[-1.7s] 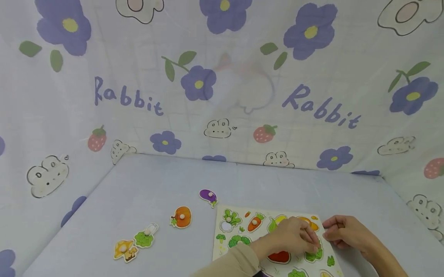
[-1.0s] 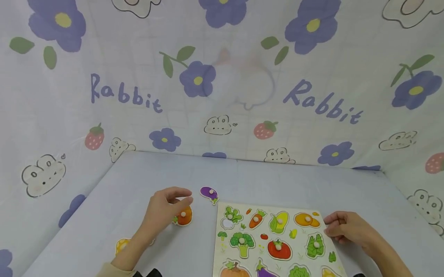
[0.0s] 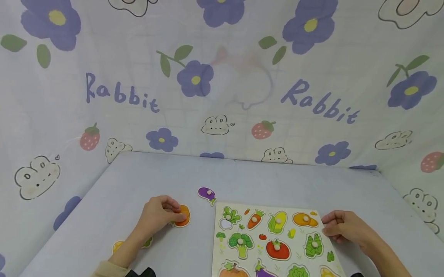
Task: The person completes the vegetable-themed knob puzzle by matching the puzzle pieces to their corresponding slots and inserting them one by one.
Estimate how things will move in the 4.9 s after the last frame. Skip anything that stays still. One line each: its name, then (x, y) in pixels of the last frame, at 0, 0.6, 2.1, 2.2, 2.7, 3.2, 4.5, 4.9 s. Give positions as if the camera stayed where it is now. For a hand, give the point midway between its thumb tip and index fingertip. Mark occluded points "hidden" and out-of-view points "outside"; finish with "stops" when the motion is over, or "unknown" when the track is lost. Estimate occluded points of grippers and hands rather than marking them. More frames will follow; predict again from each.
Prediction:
orange pumpkin puzzle piece: (181, 216) (181, 217) (185, 220) (185, 220) (188, 220) (211, 239) (238, 271) (238, 270)
left hand: (190, 206) (190, 208) (194, 210) (194, 210) (196, 211) (215, 229) (238, 261) (236, 260)

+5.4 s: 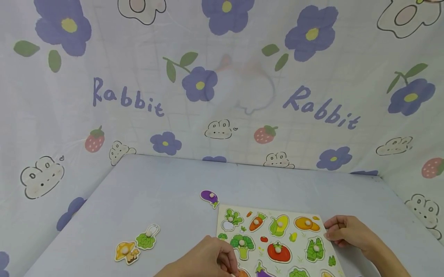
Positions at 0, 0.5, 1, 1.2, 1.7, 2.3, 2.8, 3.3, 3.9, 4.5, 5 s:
purple eggplant puzzle piece: (210, 198) (210, 198) (210, 198) (210, 198) (210, 198) (212, 198) (211, 198) (204, 199) (212, 205) (251, 248) (261, 273)
left hand: (238, 262) (239, 262) (237, 259) (229, 228) (216, 188) (218, 190) (216, 191) (211, 189) (217, 197) (251, 232) (262, 256)

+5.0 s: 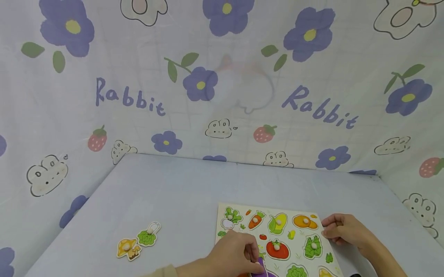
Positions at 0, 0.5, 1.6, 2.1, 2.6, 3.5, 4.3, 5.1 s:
purple eggplant puzzle piece: (259, 269) (263, 271) (270, 274) (270, 275) (266, 272) stops
left hand: (261, 252) (262, 258) (267, 263) (267, 262) (262, 259) (159, 216) (161, 223) (165, 224)

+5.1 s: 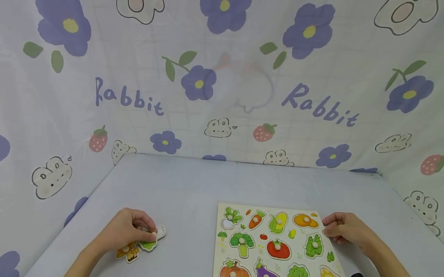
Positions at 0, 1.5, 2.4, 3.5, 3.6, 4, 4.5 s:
green and white cabbage puzzle piece: (151, 238) (271, 265) (293, 269) (301, 275) hidden hidden hidden
left hand: (165, 225) (275, 249) (292, 255) (303, 260) (305, 262) stops

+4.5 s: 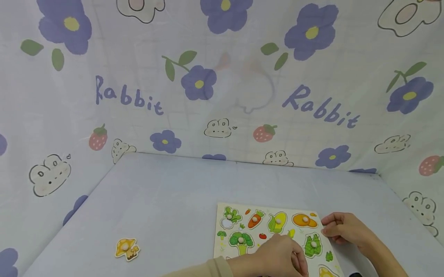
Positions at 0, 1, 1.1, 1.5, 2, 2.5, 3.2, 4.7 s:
yellow mushroom puzzle piece: (127, 249) (127, 249) (127, 249) (127, 249) (128, 250) (128, 250) (130, 249) (206, 248)
left hand: (303, 263) (178, 220) (164, 219) (143, 229) (140, 235) (140, 236) (141, 235) (208, 233)

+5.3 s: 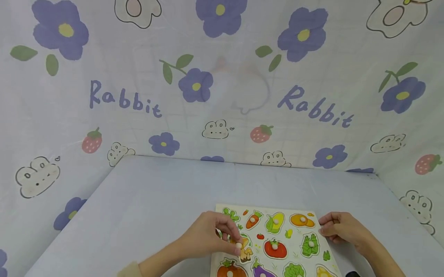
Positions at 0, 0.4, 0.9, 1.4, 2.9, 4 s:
yellow mushroom puzzle piece: (242, 249) (260, 254) (274, 258) (297, 263) (331, 276) (331, 274)
left hand: (242, 236) (258, 240) (271, 244) (291, 247) (325, 263) (324, 262)

